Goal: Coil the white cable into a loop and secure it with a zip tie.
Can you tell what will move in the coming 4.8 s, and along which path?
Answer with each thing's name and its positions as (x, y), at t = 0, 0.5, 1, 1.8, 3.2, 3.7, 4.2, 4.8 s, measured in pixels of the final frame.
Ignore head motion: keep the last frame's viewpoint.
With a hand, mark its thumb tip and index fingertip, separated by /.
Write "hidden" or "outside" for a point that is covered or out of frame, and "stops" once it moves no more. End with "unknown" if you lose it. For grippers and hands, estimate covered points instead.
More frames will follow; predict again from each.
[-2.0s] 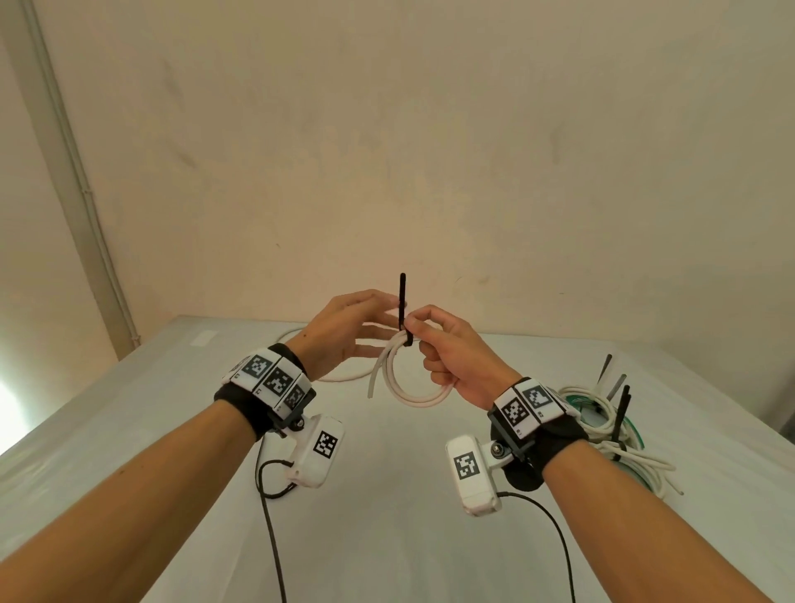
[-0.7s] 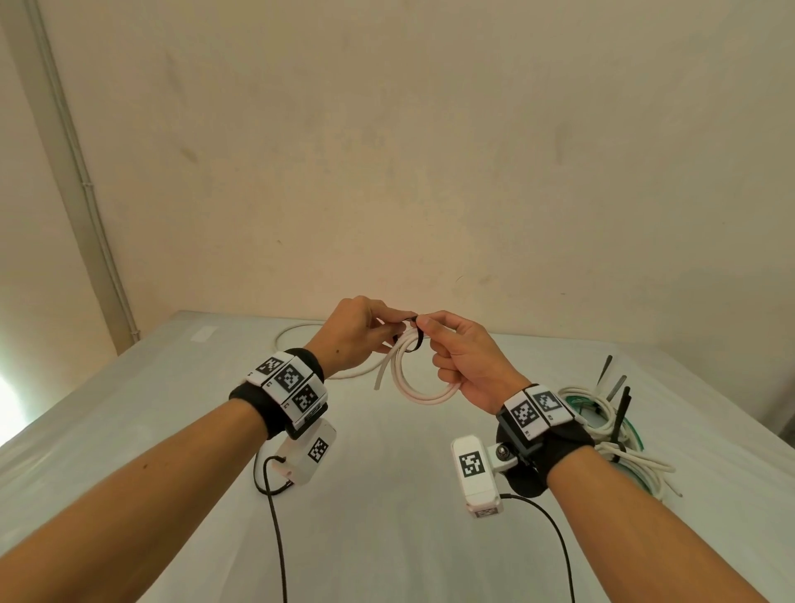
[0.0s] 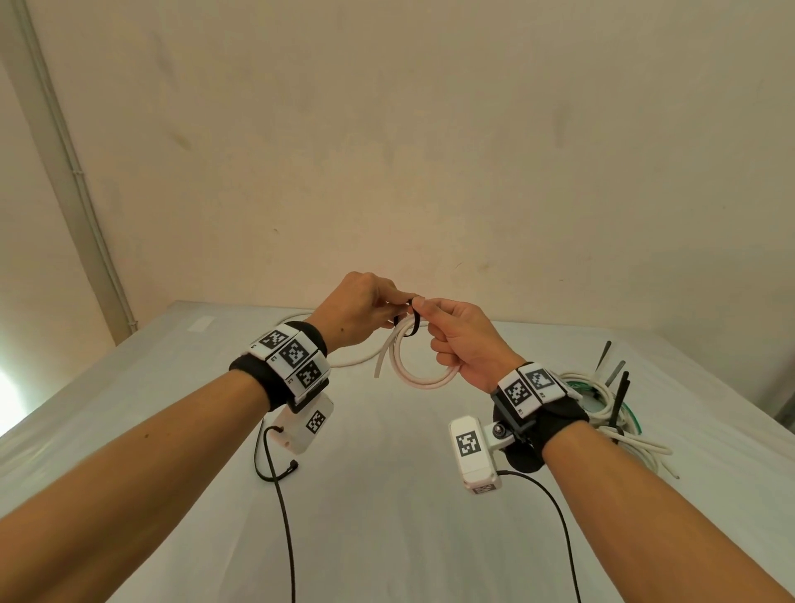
coiled white cable: (421, 353) (423, 353) (432, 351) (427, 331) (429, 323) (431, 334) (424, 351) (480, 368)
black zip tie: (412, 318) (412, 318) (420, 318) (422, 282) (436, 249) (437, 260) (417, 287) (460, 320)
left hand: (402, 307)/(415, 302) (406, 308)/(412, 297) (415, 303)/(419, 302) (418, 265)/(414, 254) (430, 268)/(439, 284) (433, 281)/(438, 284) (424, 304)/(420, 312) (442, 336)/(444, 355)
right hand: (417, 300)/(412, 313) (415, 309)/(407, 314) (418, 306)/(415, 316) (427, 284)/(414, 284) (431, 237)/(431, 252) (435, 250)/(433, 258) (439, 279)/(438, 300) (497, 356)/(488, 351)

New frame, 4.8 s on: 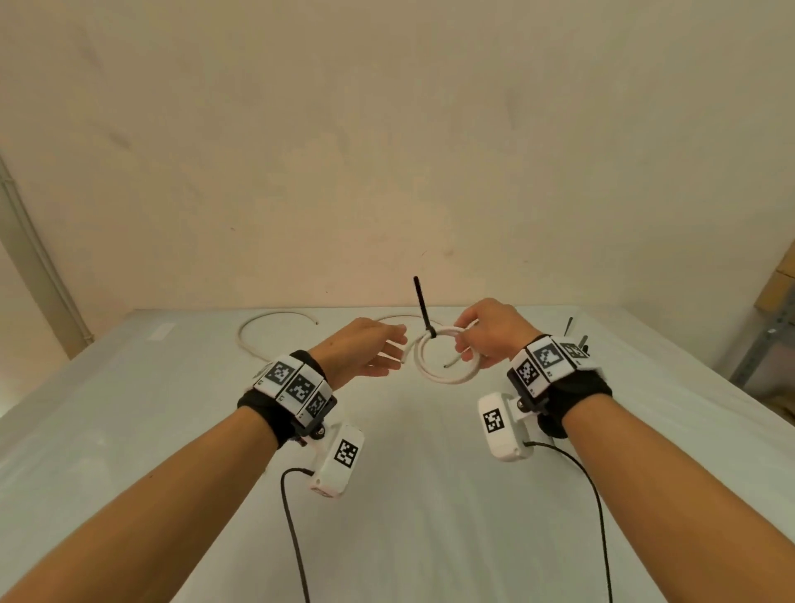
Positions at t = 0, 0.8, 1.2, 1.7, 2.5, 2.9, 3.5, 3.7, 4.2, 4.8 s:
black zip tie: (424, 308) (452, 330) (464, 340) hidden hidden hidden hidden hidden hidden hidden
white cable: (292, 338) (292, 338) (331, 314) (318, 318) (340, 309) (341, 301) (341, 286) (350, 288) (358, 287) (365, 302)
left hand: (403, 325)/(408, 344) (361, 327)/(375, 336) (356, 323)/(370, 332) (394, 323)/(397, 327) (337, 290)/(346, 310) (348, 276)/(364, 284) (343, 275)/(364, 283) (351, 265)/(360, 273) (362, 267)/(364, 282) (373, 277)/(370, 283)
right hand: (460, 340)/(452, 337) (435, 350)/(432, 350) (439, 355)/(438, 351) (380, 284)/(380, 285) (391, 293)/(377, 305) (377, 275)/(366, 296) (395, 259)/(390, 273) (388, 274)/(396, 260) (381, 270)/(401, 276) (381, 285)/(375, 301)

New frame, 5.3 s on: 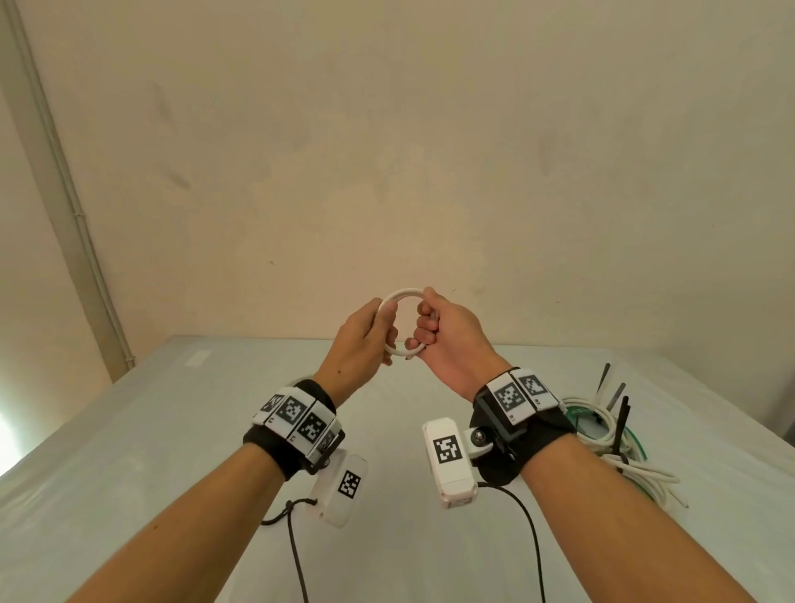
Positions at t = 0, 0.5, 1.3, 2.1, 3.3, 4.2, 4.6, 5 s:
white cable: (405, 322) (407, 301) (391, 287) (396, 297) (407, 333) (393, 256) (399, 263) (408, 307)
left hand: (392, 301)/(394, 331) (395, 289)/(402, 296) (378, 247)/(387, 263) (380, 304)/(396, 293) (393, 302)/(413, 300) (370, 216)/(393, 231) (370, 223)/(389, 236) (383, 272)/(395, 289)
right hand: (426, 294)/(426, 313) (439, 277)/(436, 301) (428, 264)/(412, 293) (410, 315)/(392, 323) (424, 289)/(423, 311) (414, 291)/(379, 345) (418, 291)/(416, 302) (443, 295)/(438, 290)

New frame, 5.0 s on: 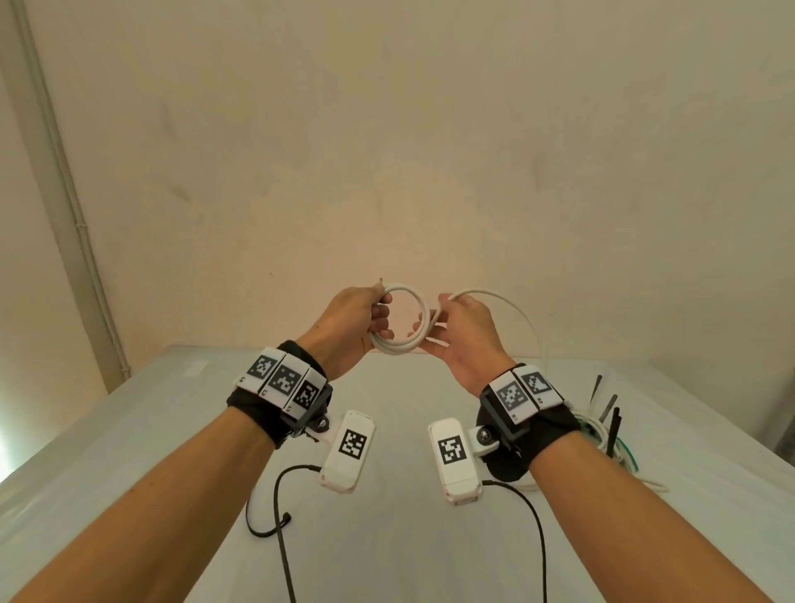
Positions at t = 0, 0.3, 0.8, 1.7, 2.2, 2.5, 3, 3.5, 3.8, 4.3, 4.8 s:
white cable: (405, 320) (411, 352) (414, 352) (415, 362) (424, 372) (429, 378) (440, 356) (420, 340) (410, 357) (400, 354) (405, 359)
left hand: (381, 285)/(392, 301) (402, 314)/(409, 335) (407, 313)/(416, 333) (407, 327)/(416, 349) (418, 338)/(412, 319) (420, 338)/(416, 345) (433, 329)/(428, 346) (416, 289)/(417, 317) (425, 309)/(414, 334) (395, 304)/(401, 333) (397, 313)/(393, 330)
right hand: (439, 308)/(433, 303) (443, 331)/(424, 333) (443, 322)/(421, 335) (440, 313)/(415, 326) (430, 331)/(421, 351) (418, 318)/(422, 352) (448, 302)/(444, 330) (447, 305)/(443, 312) (436, 301)/(415, 332) (416, 302)/(410, 339) (411, 296)/(401, 332)

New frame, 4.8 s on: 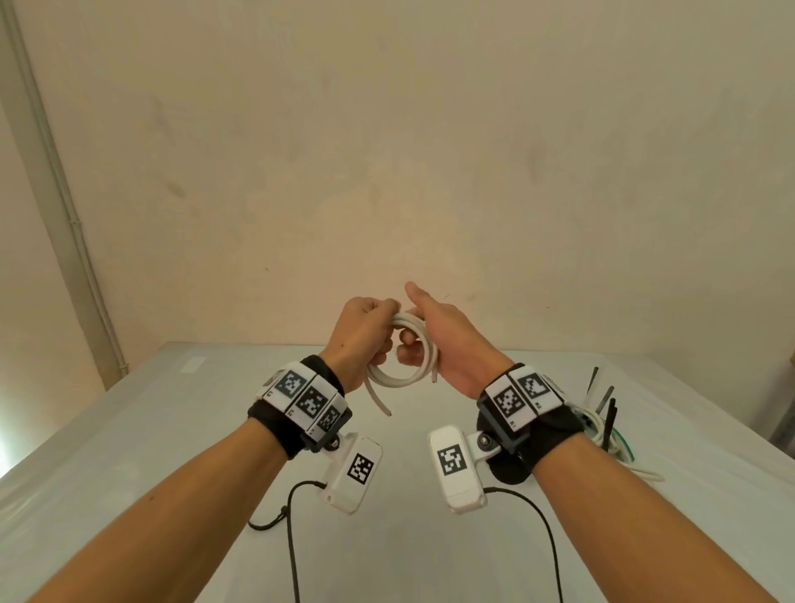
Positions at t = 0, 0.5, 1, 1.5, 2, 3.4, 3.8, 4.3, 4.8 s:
white cable: (401, 352) (384, 354) (381, 374) (364, 387) (373, 395) (400, 382) (404, 391) (403, 387) (398, 371)
black zip tie: (263, 526) (263, 526) (263, 526) (249, 505) (304, 387) (371, 348) (384, 353) (385, 336) (401, 323)
left hand: (393, 306)/(389, 323) (386, 306)/(377, 318) (319, 404)/(317, 417) (285, 496)/(278, 493) (331, 358)/(337, 363) (381, 332)/(380, 323) (401, 341)/(401, 335) (400, 340)/(401, 332) (391, 324)/(393, 318)
right hand: (407, 289)/(397, 325) (389, 293)/(395, 327) (389, 319)/(396, 352) (370, 334)/(379, 366) (370, 339)/(387, 369) (410, 330)/(412, 360) (410, 341)/(407, 362) (412, 331)/(399, 351) (423, 323)/(409, 332)

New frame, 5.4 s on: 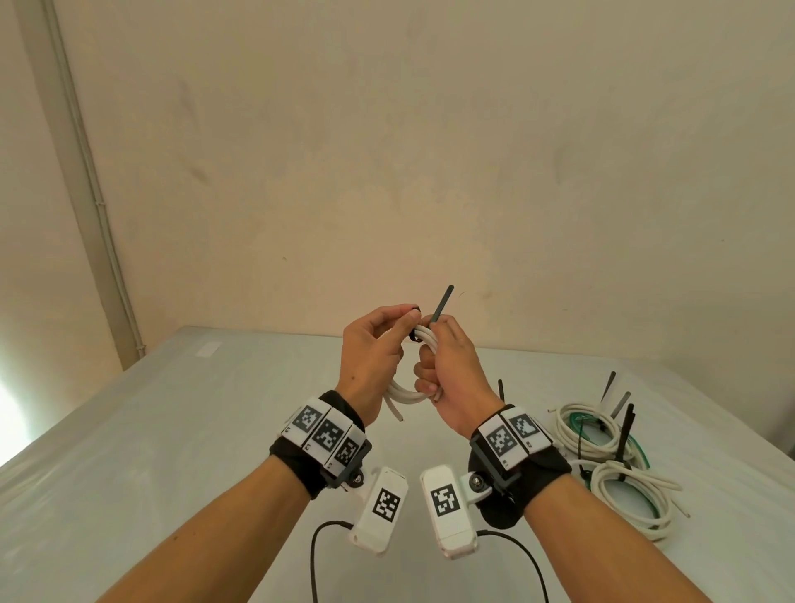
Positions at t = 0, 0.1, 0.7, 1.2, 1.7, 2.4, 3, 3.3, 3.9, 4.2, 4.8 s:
black zip tie: (432, 318) (433, 320) (421, 329) (423, 337) stops
left hand: (411, 314)/(414, 311) (412, 318)/(416, 314) (412, 322)/(418, 310) (422, 334)/(419, 322) (414, 329)/(415, 324) (418, 324)/(423, 329) (415, 317)/(421, 317) stops
right hand: (432, 327)/(419, 329) (437, 324)/(423, 331) (434, 338)/(432, 346) (431, 332)/(421, 343) stops

